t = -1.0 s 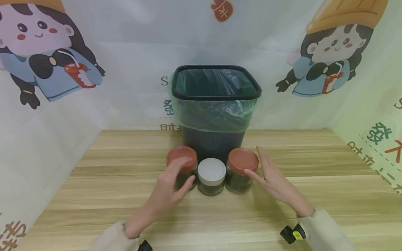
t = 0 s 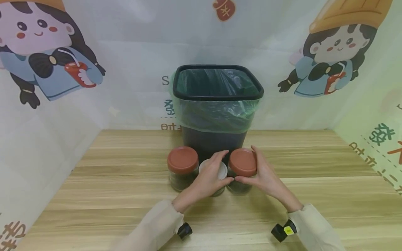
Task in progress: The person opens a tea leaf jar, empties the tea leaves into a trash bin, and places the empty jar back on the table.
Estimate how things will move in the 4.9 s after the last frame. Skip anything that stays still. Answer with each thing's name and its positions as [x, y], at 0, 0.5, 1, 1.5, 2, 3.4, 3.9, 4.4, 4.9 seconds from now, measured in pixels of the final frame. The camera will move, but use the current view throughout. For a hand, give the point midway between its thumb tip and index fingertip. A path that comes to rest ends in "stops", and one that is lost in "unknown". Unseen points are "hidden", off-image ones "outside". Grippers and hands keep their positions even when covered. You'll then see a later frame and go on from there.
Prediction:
clear glass tea jar: [241, 178] [241, 179] [241, 189] [236, 201] [226, 208] [212, 211] stops
red-brown jar lid: [243, 162] [244, 163] [245, 173] [239, 185] [228, 192] [213, 195] stops
left hand: [224, 161] [228, 162] [230, 171] [226, 182] [216, 191] [210, 197] stops
right hand: [237, 158] [235, 161] [237, 169] [230, 181] [220, 189] [206, 189] stops

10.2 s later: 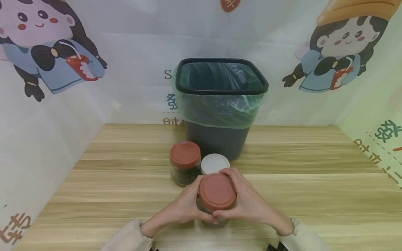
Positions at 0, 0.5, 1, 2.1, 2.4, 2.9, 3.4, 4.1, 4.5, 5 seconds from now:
red-brown jar lid: [217, 191] [218, 190] [217, 191] [218, 191] [217, 190] [216, 190] [217, 190] [220, 186] [231, 178] [253, 165]
right hand: [210, 187] [211, 186] [212, 184] [210, 185] [210, 183] [206, 185] [208, 185] [211, 182] [221, 172] [242, 162]

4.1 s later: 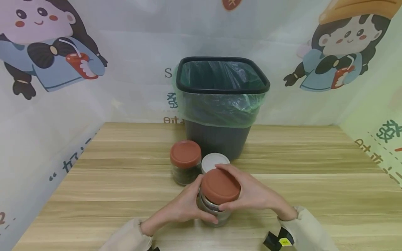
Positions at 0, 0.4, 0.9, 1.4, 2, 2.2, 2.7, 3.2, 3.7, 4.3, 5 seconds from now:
clear glass tea jar: [215, 206] [216, 203] [217, 201] [217, 201] [217, 201] [217, 201] [217, 201] [218, 201] [217, 201] [218, 198] [218, 173]
red-brown jar lid: [220, 185] [232, 177] [254, 165] [255, 170] [254, 167] [253, 165] [252, 164] [255, 166] stops
right hand: [211, 181] [222, 172] [243, 161] [245, 168] [244, 166] [244, 163] [243, 161] [234, 160] [220, 191] [216, 191] [213, 169]

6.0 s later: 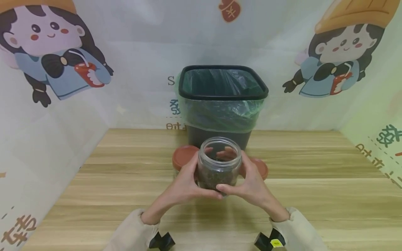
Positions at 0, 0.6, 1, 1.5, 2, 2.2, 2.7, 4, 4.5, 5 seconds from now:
clear glass tea jar: [219, 166] [216, 164] [212, 159] [181, 138] [160, 103] [157, 89] [162, 69] [182, 56] [184, 54] [186, 53]
left hand: [212, 167] [210, 166] [207, 162] [180, 139] [160, 106] [157, 97] [159, 76] [173, 62] [176, 60] [178, 59]
right hand: [214, 164] [213, 162] [211, 157] [247, 122] [259, 93] [255, 89] [248, 93] stops

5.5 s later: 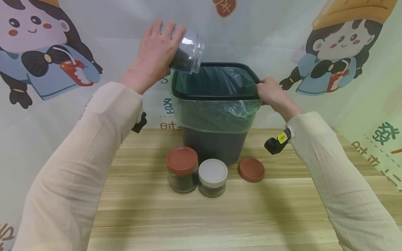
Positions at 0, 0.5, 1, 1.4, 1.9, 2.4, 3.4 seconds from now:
clear glass tea jar: [182, 51] [185, 53] [187, 54] [187, 54] [189, 54] [190, 54] [193, 57]
left hand: [172, 55] [174, 54] [175, 53] [176, 52] [178, 52] [180, 50] [184, 52]

